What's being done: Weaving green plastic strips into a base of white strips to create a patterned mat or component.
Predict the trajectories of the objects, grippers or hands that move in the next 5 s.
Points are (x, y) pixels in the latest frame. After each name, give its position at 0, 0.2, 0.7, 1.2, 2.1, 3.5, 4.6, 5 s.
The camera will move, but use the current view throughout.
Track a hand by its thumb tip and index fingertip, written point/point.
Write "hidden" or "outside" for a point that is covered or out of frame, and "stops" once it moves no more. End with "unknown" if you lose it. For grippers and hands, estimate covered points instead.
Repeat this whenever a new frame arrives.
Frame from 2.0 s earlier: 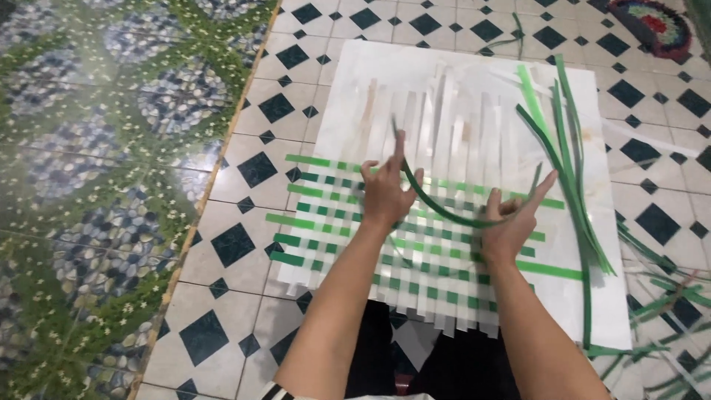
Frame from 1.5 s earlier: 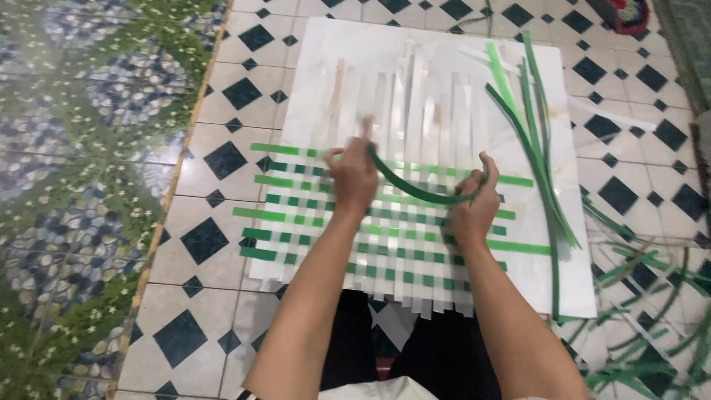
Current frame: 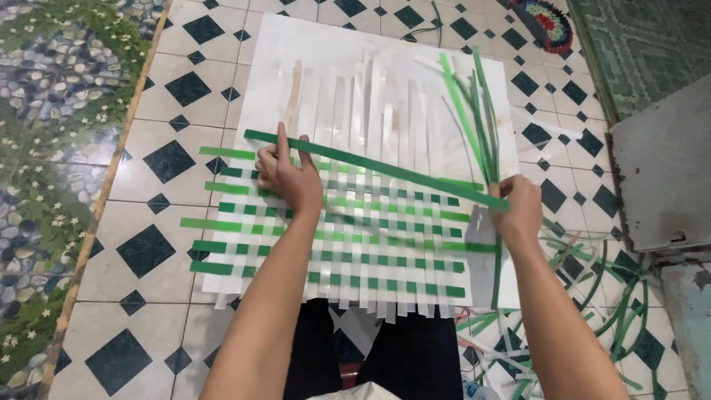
dark green plastic strip: (378, 167) (439, 115) (505, 121) (519, 231) (515, 249) (452, 153) (489, 165) (492, 171)
dark green plastic strip: (494, 176) (507, 158) (414, 194) (460, 205) (437, 214) (387, 197) (420, 199) (411, 206)
left hand: (304, 137)/(282, 127) (334, 105)/(317, 112) (396, 227)/(379, 243) (383, 272)/(357, 290) (388, 288)/(375, 301) (375, 189)/(364, 210) (395, 205)/(379, 228) (402, 207)/(384, 233)
right hand: (494, 188)/(500, 191) (506, 169)/(509, 175) (427, 223)/(414, 203) (477, 237)/(442, 233) (443, 269)/(416, 262) (401, 206)/(394, 222) (426, 221)/(413, 236) (424, 225)/(408, 233)

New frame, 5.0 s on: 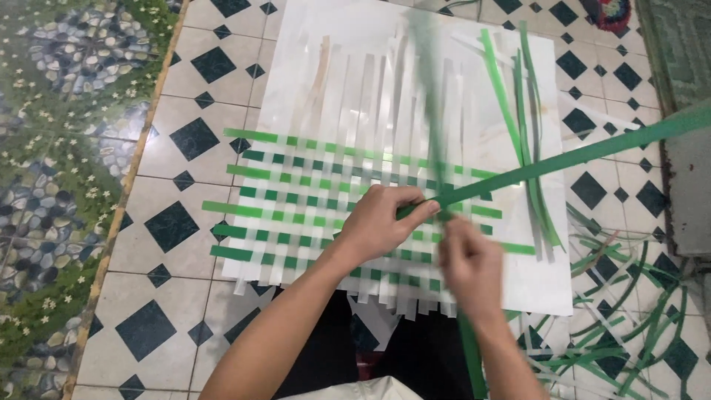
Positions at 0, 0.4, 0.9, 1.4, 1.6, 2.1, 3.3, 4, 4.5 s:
dark green plastic strip: (544, 167) (544, 166) (537, 167) (536, 180) (542, 173) (542, 187) (539, 180) (534, 171) (527, 142)
dark green plastic strip: (444, 200) (436, 197) (454, 193) (501, 180) (480, 181) (481, 188) (520, 177) (502, 180) (427, 180)
left hand: (435, 202)/(413, 228) (440, 200)/(417, 226) (441, 202)/(419, 227) (447, 202)/(422, 228) (466, 203)/(437, 226) (443, 212)/(417, 237) (430, 210)/(406, 235) (428, 206)/(404, 232) (424, 191)/(401, 217)
right hand: (458, 222)/(438, 229) (457, 221)/(440, 226) (467, 213)/(446, 233) (492, 210)/(466, 235) (490, 214)/(467, 225) (479, 228)/(465, 212) (507, 207)/(479, 220) (494, 212)/(472, 214) (446, 209)/(430, 206)

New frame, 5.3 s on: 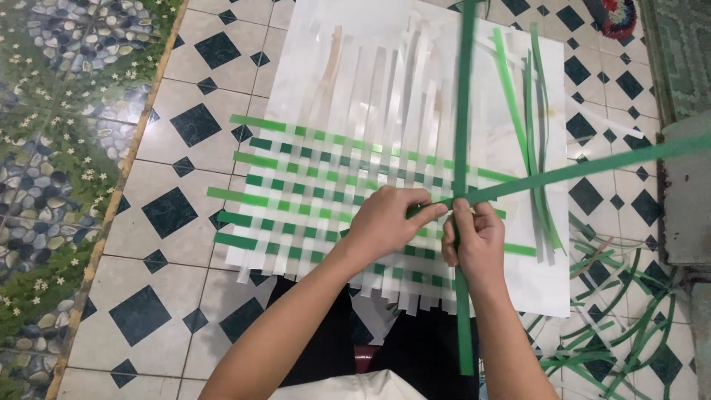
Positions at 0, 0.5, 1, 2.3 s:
dark green plastic strip: (555, 176) (552, 213) (566, 190) (568, 178)
dark green plastic strip: (460, 178) (522, 178) (510, 174) (467, 188)
left hand: (441, 206)/(423, 225) (416, 195)/(415, 184) (435, 222)/(431, 230) (437, 219)/(426, 229)
right hand: (462, 200)/(458, 213) (511, 203)/(498, 215) (490, 197)/(475, 203) (485, 203)/(466, 226)

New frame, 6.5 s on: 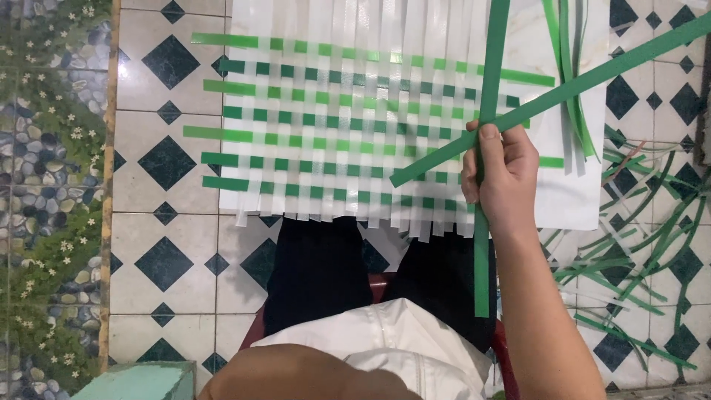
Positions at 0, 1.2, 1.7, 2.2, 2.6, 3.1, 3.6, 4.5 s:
dark green plastic strip: (561, 93) (651, 54) (660, 47) (663, 55) (672, 67) outside outside (520, 54)
dark green plastic strip: (488, 117) (490, 79) (549, 64) (472, 87) (444, 108) (397, 61) (403, 73) (420, 100)
left hand: outside/(501, 382) (442, 127)/(444, 130) (441, 127)/(438, 145) (445, 133)/(434, 148) (454, 136)/(454, 142) (429, 114)/(430, 119) (428, 115)/(430, 119) (437, 117)/(431, 130)
right hand: (489, 128)/(470, 127) (488, 142)/(486, 129) (513, 122)/(503, 133) (486, 122)/(472, 149) (466, 135)/(449, 157) unknown

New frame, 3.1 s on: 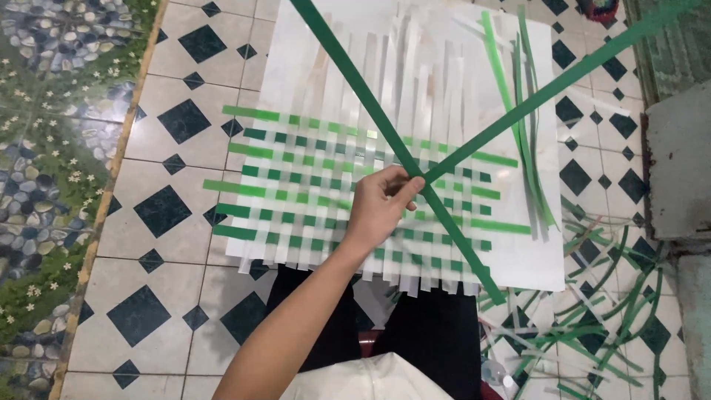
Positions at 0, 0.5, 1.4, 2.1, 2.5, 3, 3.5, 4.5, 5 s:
dark green plastic strip: (550, 90) (538, 99) (488, 143) (472, 165) (474, 166) (502, 149) (535, 109) (545, 57) (553, 91)
dark green plastic strip: (394, 141) (399, 149) (413, 171) (430, 183) (432, 184) (428, 174) (401, 138) (407, 103) (422, 117)
left hand: (419, 182)/(420, 186) (418, 183)/(420, 186) (426, 185)/(421, 194) (438, 188)/(427, 203) (440, 188)/(429, 204) (441, 191)/(438, 200) (429, 182)/(430, 187) (430, 130)/(423, 143) (439, 144)/(430, 159)

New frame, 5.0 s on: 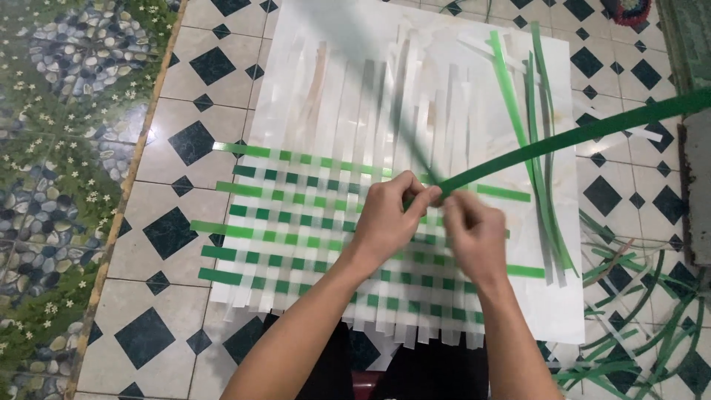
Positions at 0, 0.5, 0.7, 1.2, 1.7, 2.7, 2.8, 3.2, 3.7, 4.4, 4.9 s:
dark green plastic strip: (567, 139) (585, 157) (594, 159) (582, 152) (578, 160) (571, 182) (576, 173) (571, 183) (572, 199) (573, 185) (576, 190)
dark green plastic strip: (420, 158) (416, 167) (502, 163) (498, 164) (464, 174) (427, 167) (489, 168) (423, 177) (472, 179) (505, 175) (465, 180)
left hand: (437, 192)/(426, 206) (443, 208)/(431, 225) (445, 210)/(432, 226) (444, 210)/(431, 227) (442, 213)/(429, 230) (447, 221)/(435, 240) (451, 224)/(438, 243) (446, 228)/(434, 246) (447, 227)/(433, 246) stops
right hand: (459, 196)/(445, 203) (462, 217)/(445, 225) (490, 213)/(470, 217) (477, 212)/(458, 219) (465, 217)/(449, 224) (461, 229)/(447, 245) (473, 226)/(457, 240) (464, 223)/(449, 245) (478, 224)/(461, 238) (490, 225)/(470, 232) (483, 231)/(466, 238)

